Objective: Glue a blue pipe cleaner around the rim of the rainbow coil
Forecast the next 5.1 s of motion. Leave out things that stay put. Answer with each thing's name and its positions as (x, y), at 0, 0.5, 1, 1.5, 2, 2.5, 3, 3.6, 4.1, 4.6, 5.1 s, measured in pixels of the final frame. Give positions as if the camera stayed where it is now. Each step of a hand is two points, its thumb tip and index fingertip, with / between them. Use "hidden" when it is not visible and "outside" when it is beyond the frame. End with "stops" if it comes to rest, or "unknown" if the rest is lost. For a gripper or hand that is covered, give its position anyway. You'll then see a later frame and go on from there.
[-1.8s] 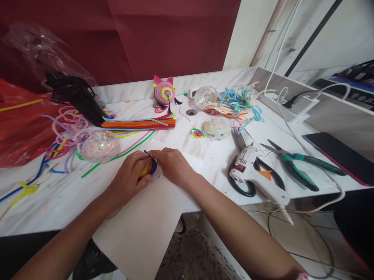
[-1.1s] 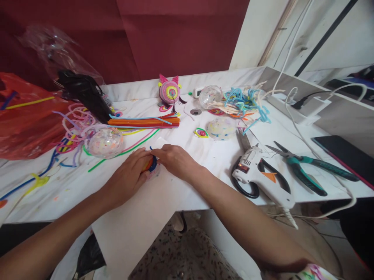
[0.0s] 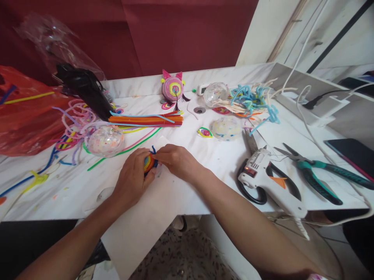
rainbow pipe cleaner coil on a clear dome: (150, 163) (150, 163) (150, 163) (152, 160) (151, 159) (152, 161) (165, 161) (163, 157) stops
white paper sheet: (146, 212) (146, 212) (146, 212) (146, 212) (146, 212) (146, 212) (149, 209) (144, 191) stops
left hand: (151, 166)/(152, 155) (153, 166)/(152, 154) (152, 165)/(152, 155) (155, 163)/(152, 153) (155, 166)/(149, 149) (154, 165)/(153, 154) (166, 168)/(170, 156) (167, 167)/(171, 156) (167, 166)/(171, 142) (162, 169)/(169, 144) (163, 168)/(170, 144)
right hand: (161, 159)/(153, 164) (161, 156)/(152, 160) (159, 154)/(151, 159) (189, 170)/(175, 165) (223, 257)/(207, 252) (203, 251)/(194, 255) (200, 220)/(182, 220) (176, 158)/(167, 155) (170, 161)/(164, 156) (168, 165)/(164, 156) (169, 169)/(163, 156)

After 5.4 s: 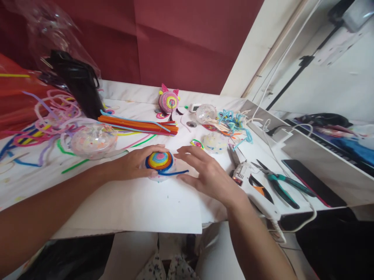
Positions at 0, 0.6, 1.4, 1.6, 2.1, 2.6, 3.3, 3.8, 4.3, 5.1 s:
white hot glue gun: (251, 185) (249, 185) (278, 194) (267, 204) (215, 194) (215, 192) (203, 197) (199, 198) stops
left hand: (159, 173)/(166, 151) (155, 166)/(161, 149) (157, 171)/(164, 152) stops
right hand: (176, 176)/(170, 160) (262, 206)/(260, 192) (273, 216)/(268, 197) (257, 232)/(252, 219) (208, 209)/(199, 201) (210, 201)/(199, 199) (196, 208)/(188, 211) (191, 210)/(189, 229) (193, 209)/(190, 229) (193, 212)/(185, 216)

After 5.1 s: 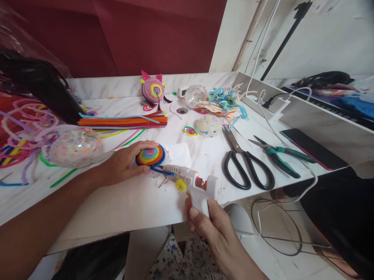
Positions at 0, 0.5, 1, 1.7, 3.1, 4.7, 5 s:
white hot glue gun: (196, 187) (194, 189) (201, 184) (202, 180) (199, 184) hidden hidden
right hand: (190, 203)/(184, 207) (189, 207)/(187, 219) (193, 197)/(188, 206) (193, 191)/(191, 204) (192, 198)/(192, 219) unknown

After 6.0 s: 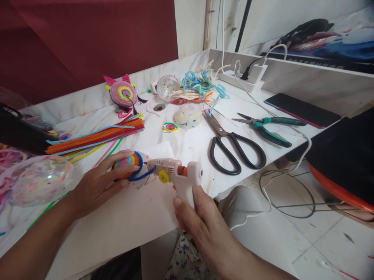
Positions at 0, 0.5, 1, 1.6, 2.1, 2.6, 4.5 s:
white hot glue gun: (180, 176) (179, 179) (178, 175) (179, 177) (177, 178) (172, 181) (265, 143)
left hand: (121, 175)/(138, 167) (121, 176)/(137, 167) (121, 175)/(135, 165) (121, 176)/(136, 166) (122, 176)/(136, 165) (122, 175)/(135, 165) (124, 173)/(135, 158)
right hand: (169, 193)/(167, 190) (171, 199)/(166, 184) (170, 195)/(166, 182) (170, 198)/(170, 200) (169, 200)/(171, 204) (164, 208)/(160, 196) (261, 143)/(254, 155)

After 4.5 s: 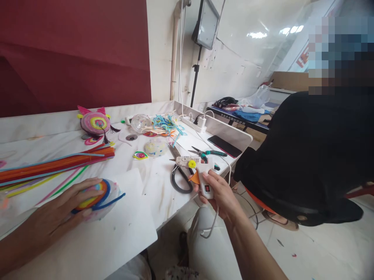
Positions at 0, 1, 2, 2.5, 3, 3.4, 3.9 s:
rainbow pipe cleaner coil on a clear dome: (95, 195) (91, 203) stops
white hot glue gun: (200, 170) (194, 169) (193, 169) stops
left hand: (83, 208)/(101, 188) (92, 221)/(99, 190) (74, 208)/(91, 182) unknown
right hand: (197, 169)/(197, 178) (198, 175)/(203, 176) (200, 170)/(203, 171) (200, 172)/(200, 174) (194, 175)/(196, 176) (140, 198)/(139, 202) (144, 206)/(140, 211)

